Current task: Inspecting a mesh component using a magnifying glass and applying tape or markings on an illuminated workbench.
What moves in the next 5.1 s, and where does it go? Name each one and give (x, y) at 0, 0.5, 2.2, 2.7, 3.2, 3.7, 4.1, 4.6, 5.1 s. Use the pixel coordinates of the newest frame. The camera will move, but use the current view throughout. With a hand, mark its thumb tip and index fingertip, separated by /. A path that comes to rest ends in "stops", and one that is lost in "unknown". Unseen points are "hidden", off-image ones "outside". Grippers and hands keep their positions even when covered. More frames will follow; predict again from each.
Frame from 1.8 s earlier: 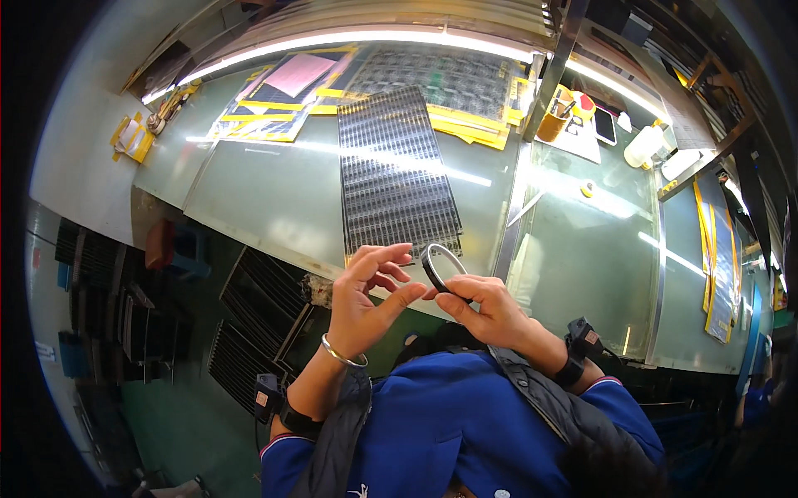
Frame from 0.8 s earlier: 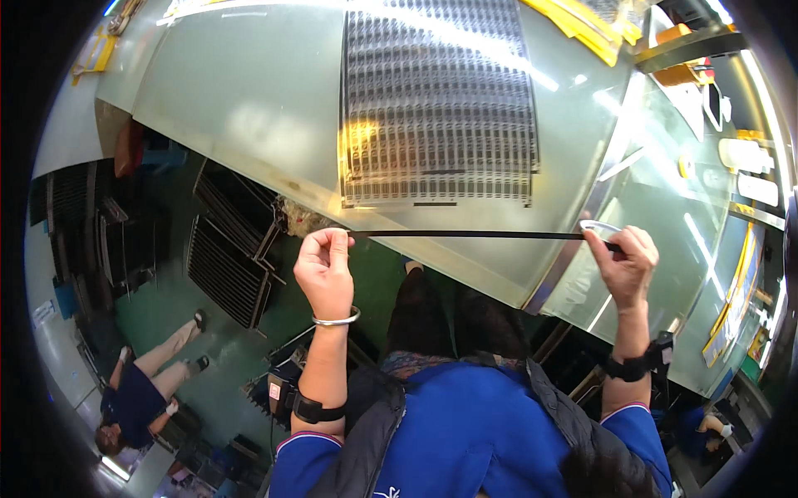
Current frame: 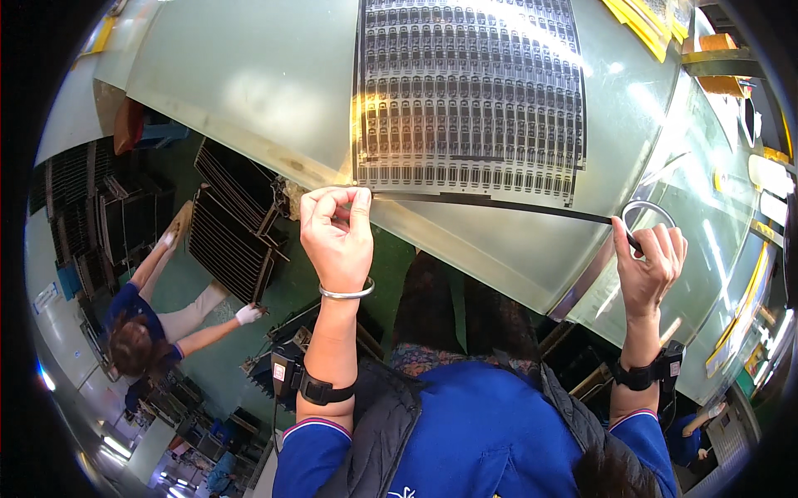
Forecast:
black tape roll: (648, 228) (652, 225) (651, 209) (651, 209) (660, 214) (668, 226) (616, 178) (595, 169) (593, 173)
white craft knife: (661, 169) (661, 169) (661, 169) (661, 169) (661, 169) (661, 169) (661, 169) (641, 215) (579, 230)
left hand: (365, 191)/(358, 191) (374, 186)/(368, 188) (383, 177)/(377, 179) (367, 182)/(332, 167) (483, 232)/(444, 174) (607, 248)/(603, 185) (603, 192)/(602, 183) (585, 179)/(581, 175) (585, 184)/(578, 179)
right hand: (619, 221)/(637, 249) (625, 218)/(639, 244) (622, 206)/(631, 221) (620, 206)/(631, 228) (632, 213)/(640, 229) (646, 230)/(665, 247) (703, 166)/(713, 168) (662, 239)/(663, 225) (619, 256)/(625, 247)

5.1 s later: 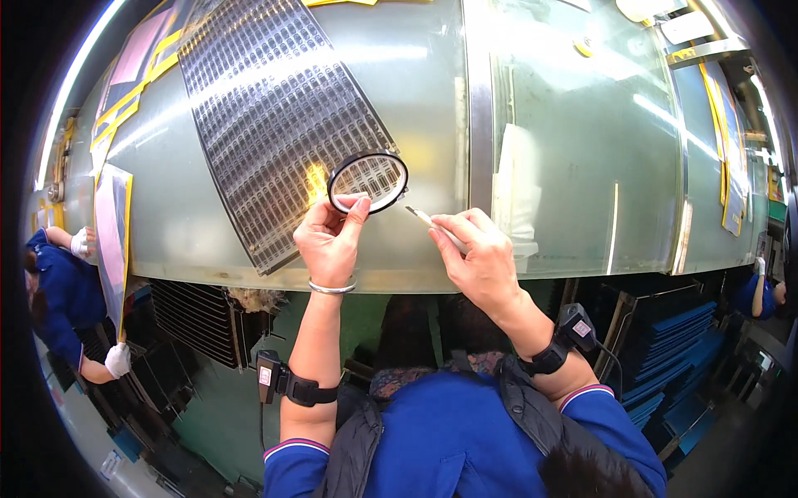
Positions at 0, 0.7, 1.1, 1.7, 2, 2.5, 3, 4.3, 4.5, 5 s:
black tape roll: (368, 184) (366, 184) (363, 182) (361, 182) (359, 181) (323, 246) (348, 367) (289, 317) (276, 319) (288, 302)
white craft knife: (431, 224) (426, 216) (422, 213) (421, 210) (426, 198) (470, 168) hidden (507, 86) stops
left hand: (362, 200)/(358, 199) (361, 202)/(356, 201) (358, 200)/(354, 201) (356, 201)/(351, 202) (352, 202)/(346, 202) (322, 271)/(319, 278) (342, 370)/(325, 352) (239, 330)/(235, 288) (240, 319)/(242, 295) (259, 294)/(263, 295)
right hand: (439, 232)/(440, 220) (433, 227)/(431, 213) (428, 225)/(426, 212) (425, 223)/(422, 210) (426, 211)/(425, 197) (392, 242)/(422, 179) (235, 410)/(224, 311) (323, 357)/(294, 356) (326, 354)/(295, 352) (319, 341)/(297, 332)

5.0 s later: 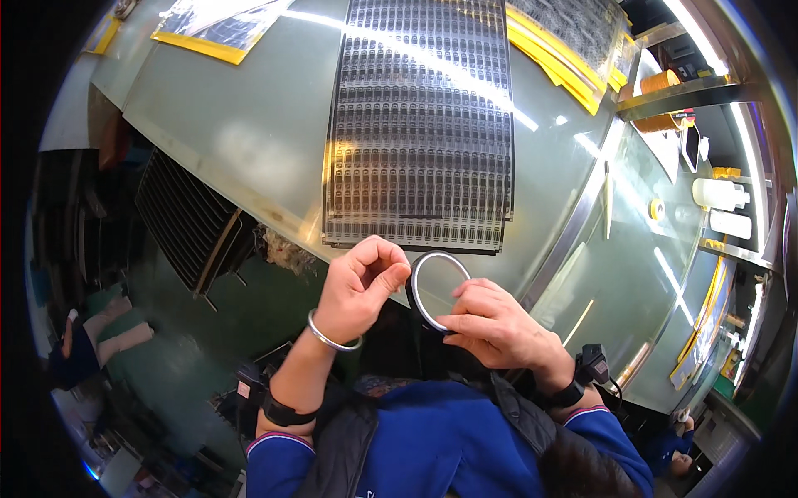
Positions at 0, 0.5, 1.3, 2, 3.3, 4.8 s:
black tape roll: (440, 293) (462, 271) (498, 244) (558, 223) (568, 212) (558, 211)
left hand: (408, 269)/(405, 270) (406, 255)/(395, 231) (354, 237)/(356, 234) (341, 213)/(332, 212) (354, 201)/(347, 200) (384, 241)/(353, 201)
right hand: (449, 338)/(440, 324) (443, 310)/(459, 300) (478, 274)/(512, 282) (540, 223)/(555, 239) (546, 211)/(551, 214) (533, 219)/(536, 226)

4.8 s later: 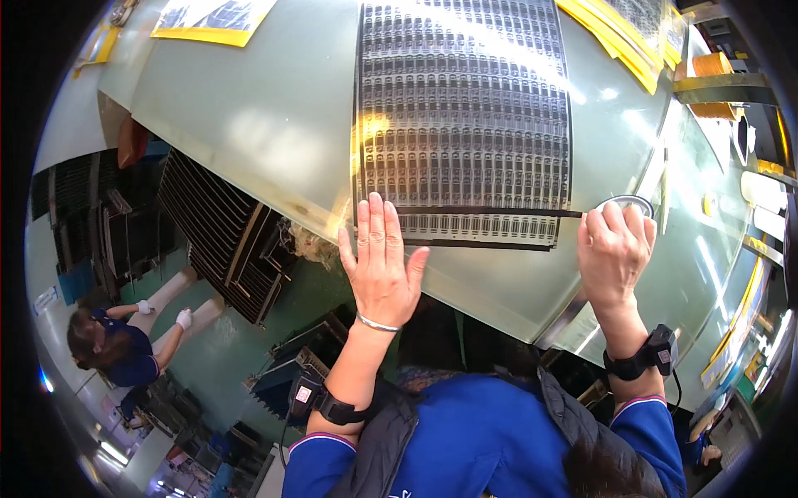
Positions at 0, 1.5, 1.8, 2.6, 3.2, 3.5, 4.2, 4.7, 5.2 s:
black tape roll: (622, 217) (542, 177) (533, 160) (540, 161) (538, 160) (538, 160) (515, 132) (594, 147) (670, 205)
white craft knife: (663, 199) (675, 167) (660, 211) (590, 239) (588, 236) (589, 237) (629, 195) (694, 207) (685, 243)
left hand: (424, 247)/(386, 202) (584, 187)/(580, 182) (580, 184)/(571, 177) (584, 195)/(577, 188) (582, 195)/(577, 187) (583, 194)/(576, 186) (573, 173)/(567, 166) (656, 176)/(650, 173) (578, 215)/(547, 157)
right hand: (594, 223)/(598, 234) (684, 180)/(692, 175) (668, 235)/(671, 227) (609, 261)/(615, 244) (608, 259)/(613, 242) (608, 260)/(613, 245) (612, 223)/(655, 204) (698, 222)/(707, 211) (712, 264)/(733, 258)

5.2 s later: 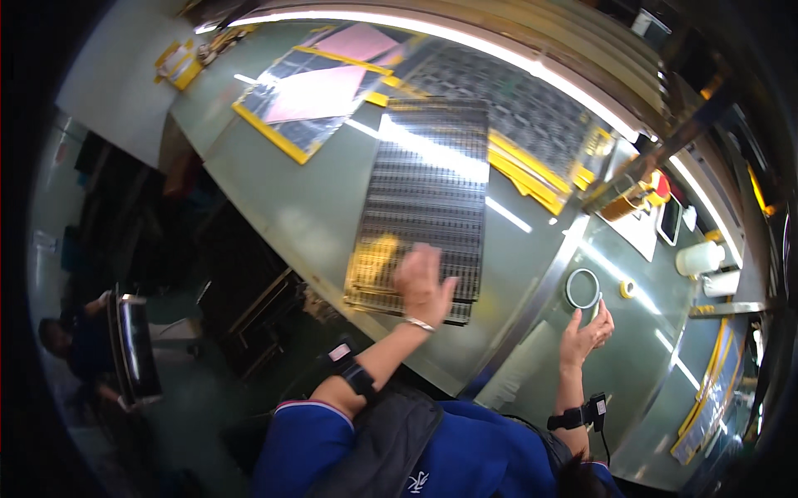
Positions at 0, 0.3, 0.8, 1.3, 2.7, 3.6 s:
white craft knife: (577, 311) (576, 327) stops
black mesh-patterned film sheets: (424, 199) (424, 199) (429, 217) (400, 230) (377, 273) (365, 264)
left hand: (454, 279)/(433, 249) (337, 299)/(313, 285) (336, 311)/(330, 312) (301, 343)/(299, 351) (309, 386)/(315, 378) (210, 265)/(218, 264)
right hand: (587, 314)/(608, 306) (422, 351)/(432, 313) (437, 362)/(447, 342) (371, 414)/(366, 391) (320, 405)/(304, 396) (376, 313)/(386, 255)

